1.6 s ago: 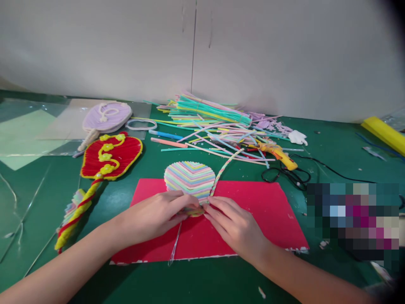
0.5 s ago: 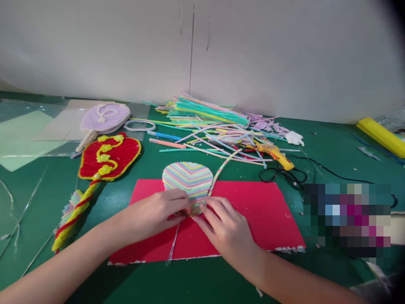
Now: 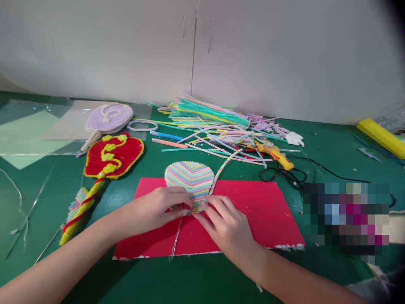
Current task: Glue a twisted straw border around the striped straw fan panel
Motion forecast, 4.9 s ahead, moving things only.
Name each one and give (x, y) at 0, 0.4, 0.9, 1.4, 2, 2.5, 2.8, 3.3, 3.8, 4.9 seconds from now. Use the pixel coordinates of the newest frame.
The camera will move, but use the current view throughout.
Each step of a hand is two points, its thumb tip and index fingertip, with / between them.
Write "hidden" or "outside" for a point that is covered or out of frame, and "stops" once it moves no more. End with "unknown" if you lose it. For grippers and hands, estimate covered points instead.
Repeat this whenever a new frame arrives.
left hand: (187, 209)/(190, 213) (156, 159)/(159, 167) (162, 162)/(163, 168) (182, 182)/(177, 194) (178, 180)/(171, 187) (181, 186)/(185, 188) (182, 191)/(183, 194) (180, 191)/(176, 197) (185, 204)/(182, 206) (188, 217)/(193, 215)

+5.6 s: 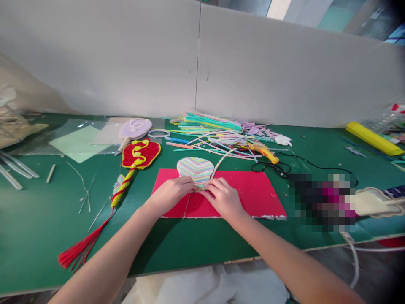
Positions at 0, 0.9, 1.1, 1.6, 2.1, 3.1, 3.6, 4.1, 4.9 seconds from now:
left hand: (193, 190)/(198, 193) (190, 189)/(192, 193) (190, 189)/(192, 193) (191, 188)/(191, 192) (190, 184)/(196, 181) (182, 173)/(187, 170) (194, 192)/(197, 192) (194, 190)/(197, 192) (193, 188)/(197, 191)

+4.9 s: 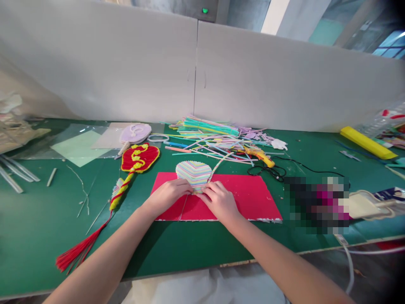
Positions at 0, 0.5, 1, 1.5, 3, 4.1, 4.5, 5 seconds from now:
left hand: (190, 191)/(194, 194) (189, 190)/(194, 192) (189, 190)/(193, 193) (189, 190)/(193, 193) (191, 192)/(194, 191) (181, 182)/(180, 180) (180, 184)/(178, 181) (176, 181)/(174, 184)

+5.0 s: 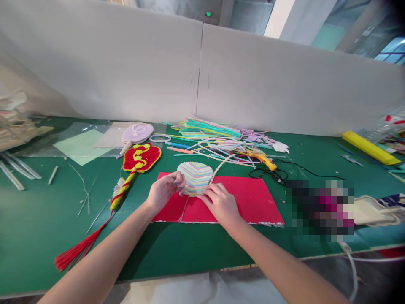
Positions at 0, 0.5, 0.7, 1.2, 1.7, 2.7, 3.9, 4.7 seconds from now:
left hand: (177, 182)/(176, 185) (179, 182)/(177, 185) (178, 180)/(176, 184) (183, 179)/(182, 184) (189, 179)/(186, 188) (192, 186)/(189, 187) (188, 178)/(187, 183) (184, 180)/(185, 175)

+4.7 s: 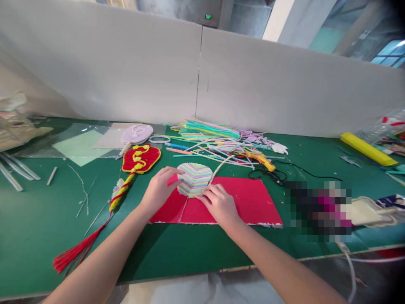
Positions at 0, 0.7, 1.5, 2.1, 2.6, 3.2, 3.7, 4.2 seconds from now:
left hand: (183, 181)/(185, 176) (192, 194)/(196, 197) (191, 194)/(196, 197) (191, 194)/(195, 196) (189, 193)/(193, 196) (187, 191)/(190, 193) (188, 191)/(192, 196) (175, 174)/(175, 176)
right hand: (198, 196)/(201, 195) (204, 194)/(202, 192) (202, 210)/(196, 194) (205, 206)/(195, 200) (205, 205)/(195, 198) (206, 205)/(196, 198) (206, 205)/(196, 198) (212, 199)/(202, 186)

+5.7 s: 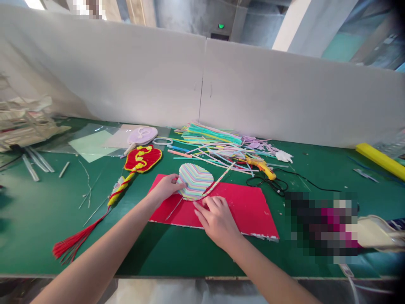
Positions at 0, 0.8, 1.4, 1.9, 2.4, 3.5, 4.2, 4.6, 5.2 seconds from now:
striped pastel fan panel: (196, 182) (193, 179) (200, 173) (199, 188) (198, 186) (199, 185) stops
twisted pastel straw strip: (216, 183) (213, 183) (223, 183) (223, 201) (223, 205) (231, 212) (227, 211) stops
yellow hot glue gun: (261, 165) (261, 165) (261, 165) (261, 165) (261, 165) (261, 165) (260, 165) (283, 157) (238, 201)
left hand: (190, 185)/(185, 181) (189, 181)/(184, 179) (191, 175)/(189, 172) (192, 186)/(193, 183) (179, 181)/(182, 183) (179, 193)/(186, 196) (188, 204)/(194, 200) (190, 202)/(195, 198) (190, 206)/(201, 189)
right hand: (197, 212)/(193, 204) (200, 209)/(194, 199) (210, 189)/(207, 179) (245, 188)/(242, 178) (265, 192)/(259, 181) (196, 204)/(193, 203) (263, 170)/(266, 173) (285, 164)/(288, 162) (232, 213)/(247, 203)

